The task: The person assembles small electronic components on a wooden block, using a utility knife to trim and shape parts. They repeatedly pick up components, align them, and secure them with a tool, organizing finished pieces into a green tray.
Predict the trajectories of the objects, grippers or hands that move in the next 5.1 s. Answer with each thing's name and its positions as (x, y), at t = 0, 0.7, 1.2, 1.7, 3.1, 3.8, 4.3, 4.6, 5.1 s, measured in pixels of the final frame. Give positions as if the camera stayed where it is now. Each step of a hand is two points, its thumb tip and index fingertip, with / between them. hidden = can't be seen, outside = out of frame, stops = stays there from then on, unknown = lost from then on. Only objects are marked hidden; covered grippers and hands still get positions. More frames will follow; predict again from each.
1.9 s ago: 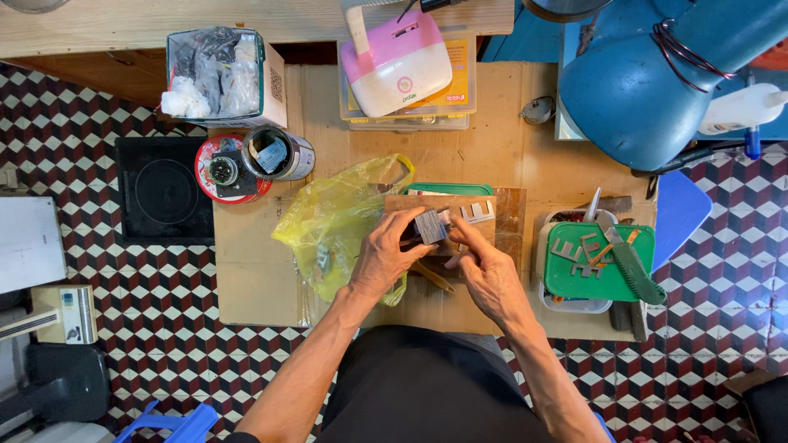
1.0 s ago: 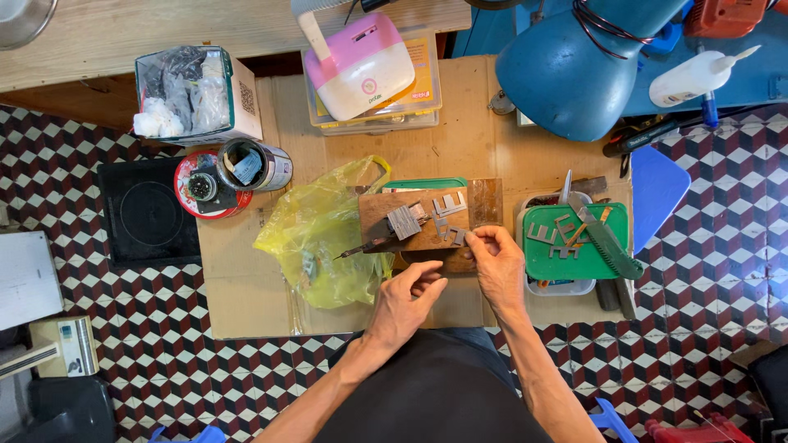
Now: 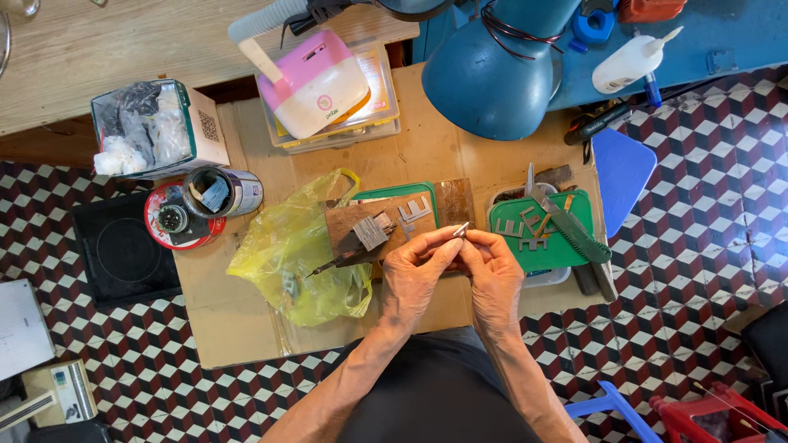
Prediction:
green utility knife: (571, 228) (571, 228) (564, 217) (479, 266) (458, 282) (451, 286) (478, 331) (481, 333) (478, 341)
E-shaped metal lamination: (461, 230) (444, 236) (449, 231) (441, 227) (448, 243) (449, 251) (459, 263) (458, 263) (450, 262)
left hand: (454, 244)/(459, 227) (436, 241)/(444, 232) (431, 228)/(446, 225) (426, 221)/(438, 219) (436, 238)/(442, 239) (440, 243)/(447, 245) (447, 248)/(460, 239) (441, 246)/(460, 237) (438, 245)/(457, 233)
right hand: (465, 243)/(464, 233) (530, 235)/(540, 218) (558, 232)/(576, 207) (468, 279)/(478, 241) (449, 294)/(465, 245) (451, 299)/(447, 269) (469, 295)/(466, 269) (479, 287)/(465, 262) (470, 295)/(460, 264)

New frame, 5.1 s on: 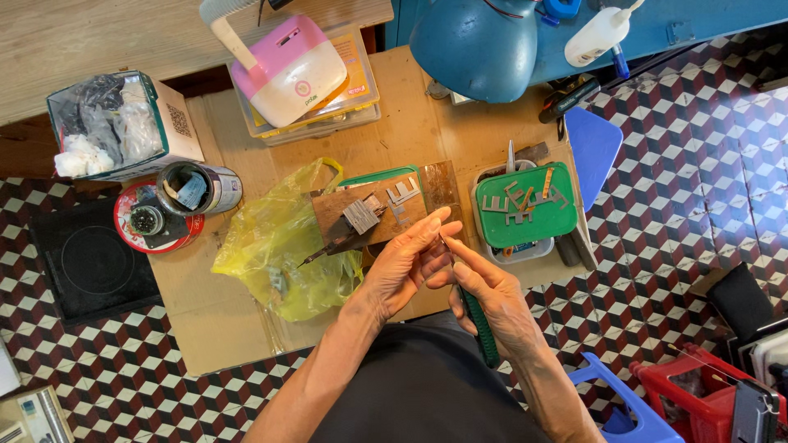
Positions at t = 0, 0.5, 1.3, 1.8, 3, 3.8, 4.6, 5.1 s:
green utility knife: (474, 313) (475, 311) (472, 330) (554, 308) (598, 267) (539, 248) (521, 221) (537, 198)
E-shaped metal lamination: (440, 240) (441, 239) (435, 252) (491, 229) (528, 217) (493, 188) (461, 149) (470, 137)
left hand: (427, 223)/(444, 211) (432, 227)/(445, 211) (452, 262)/(450, 231) (492, 229)/(495, 221) (520, 223)/(513, 218) (488, 206)/(476, 201) (463, 158)/(455, 132) (479, 140)/(474, 126)
right hand: (463, 267)/(450, 241) (457, 270)/(450, 240) (460, 282)/(448, 261) (571, 266)/(555, 244) (595, 220)/(571, 217) (521, 183)/(500, 180) (529, 154)/(495, 165) (544, 151)/(508, 141)

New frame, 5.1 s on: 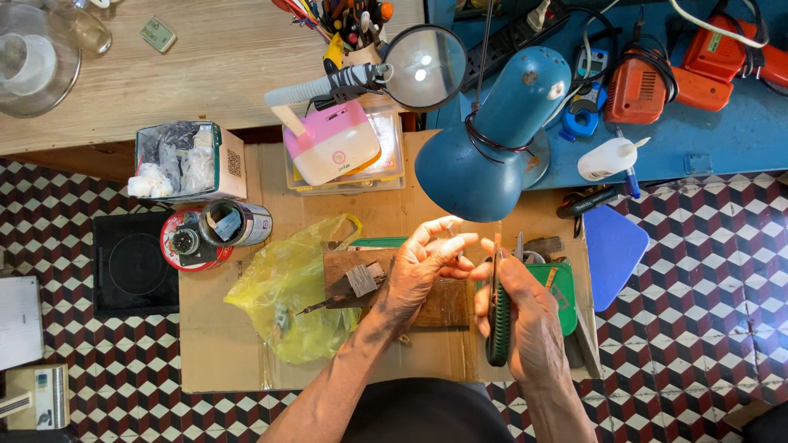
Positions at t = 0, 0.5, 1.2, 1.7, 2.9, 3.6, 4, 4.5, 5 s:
green utility knife: (499, 305) (479, 307) (479, 300) stops
right hand: (509, 265)/(485, 244) (481, 252)/(463, 224) (478, 247)/(461, 220) (482, 245)/(458, 223) (476, 249)/(458, 220) stops

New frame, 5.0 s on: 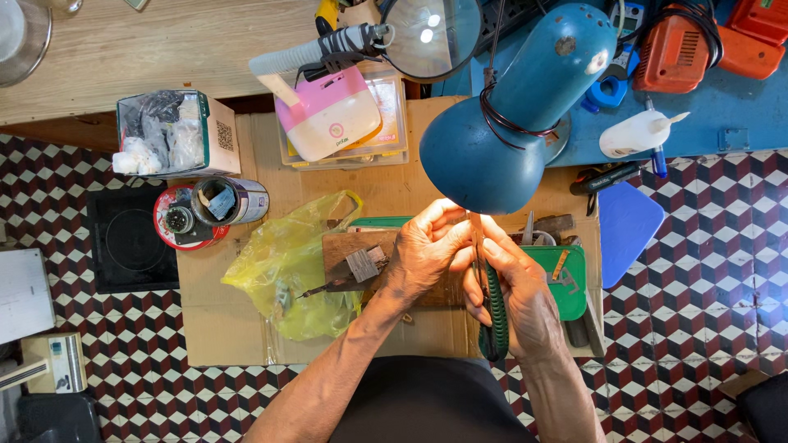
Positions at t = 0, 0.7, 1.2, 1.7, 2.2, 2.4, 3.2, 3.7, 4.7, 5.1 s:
green utility knife: (494, 298) (493, 297) (488, 297) (497, 300) (488, 316) (490, 318) (487, 315) (492, 306) stops
left hand: (468, 224)/(471, 205) (467, 223)/(470, 204) (474, 234)/(468, 208) (480, 237)/(477, 209) (475, 241)/(473, 213) (475, 242)/(472, 215) (473, 235)/(468, 216) stops
right hand: (493, 242)/(472, 208) (493, 243)/(472, 208) (491, 251)/(478, 218) (497, 252)/(484, 222) (478, 267)/(480, 232) (481, 266)/(482, 232) (476, 263)/(477, 227) (487, 253)/(475, 219) stops

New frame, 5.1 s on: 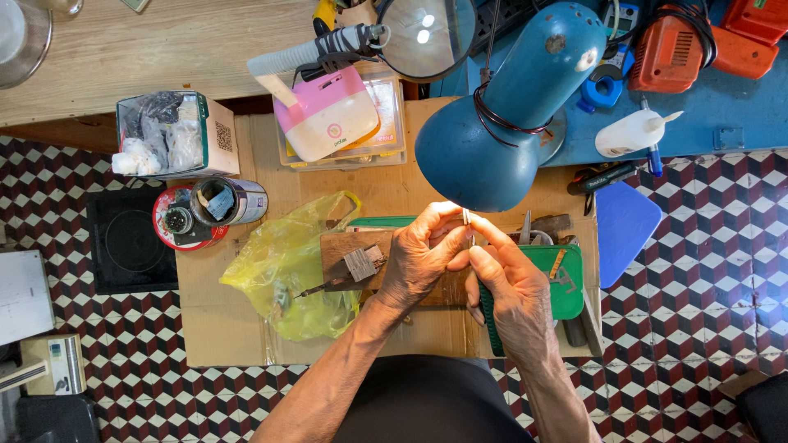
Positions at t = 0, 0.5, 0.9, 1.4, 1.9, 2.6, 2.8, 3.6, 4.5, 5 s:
green utility knife: (488, 304) (487, 303) (489, 304) (487, 307) (486, 307) (494, 300) (487, 297) (470, 320) (399, 302) (399, 302)
E-shaped metal lamination: (465, 218) (466, 217) (467, 217) (466, 218) (467, 217) (443, 233) (373, 228) (377, 276) (386, 277) (367, 228)
left hand: (468, 231)/(465, 212) (467, 230)/(464, 211) (468, 231)/(466, 211) (466, 231)/(465, 211) (467, 233)/(466, 211) (442, 242)/(449, 219) (375, 239)/(383, 224) (376, 286)/(378, 276) (382, 300)/(374, 290) (373, 279)/(345, 243)
right hand: (481, 252)/(471, 217) (480, 252)/(470, 216) (480, 252)/(472, 215) (480, 252)/(470, 217) (474, 254)/(471, 218) (494, 258)/(474, 230) (482, 254)/(462, 233) (462, 285)/(451, 273) (393, 283)/(394, 273) (368, 223)/(370, 216)

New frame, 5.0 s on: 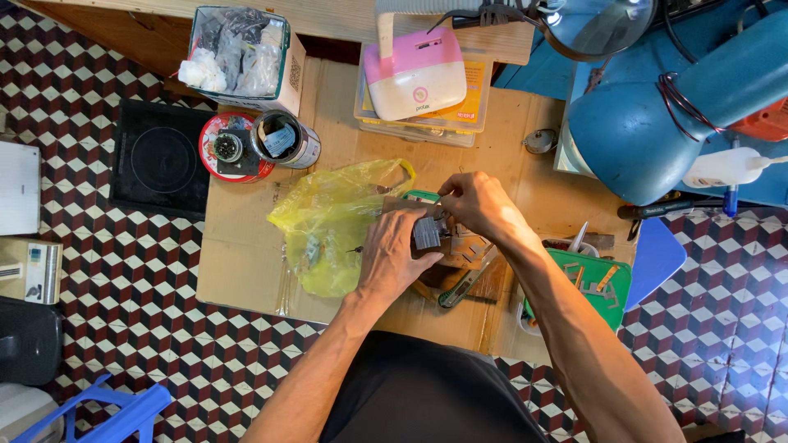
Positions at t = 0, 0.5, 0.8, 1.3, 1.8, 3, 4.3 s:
right hand: (446, 198)/(445, 192) (431, 209)/(433, 200) (435, 207)/(437, 204) (425, 208)/(437, 205) (427, 206)/(438, 207) (428, 207)/(436, 209) (445, 211)/(444, 211)

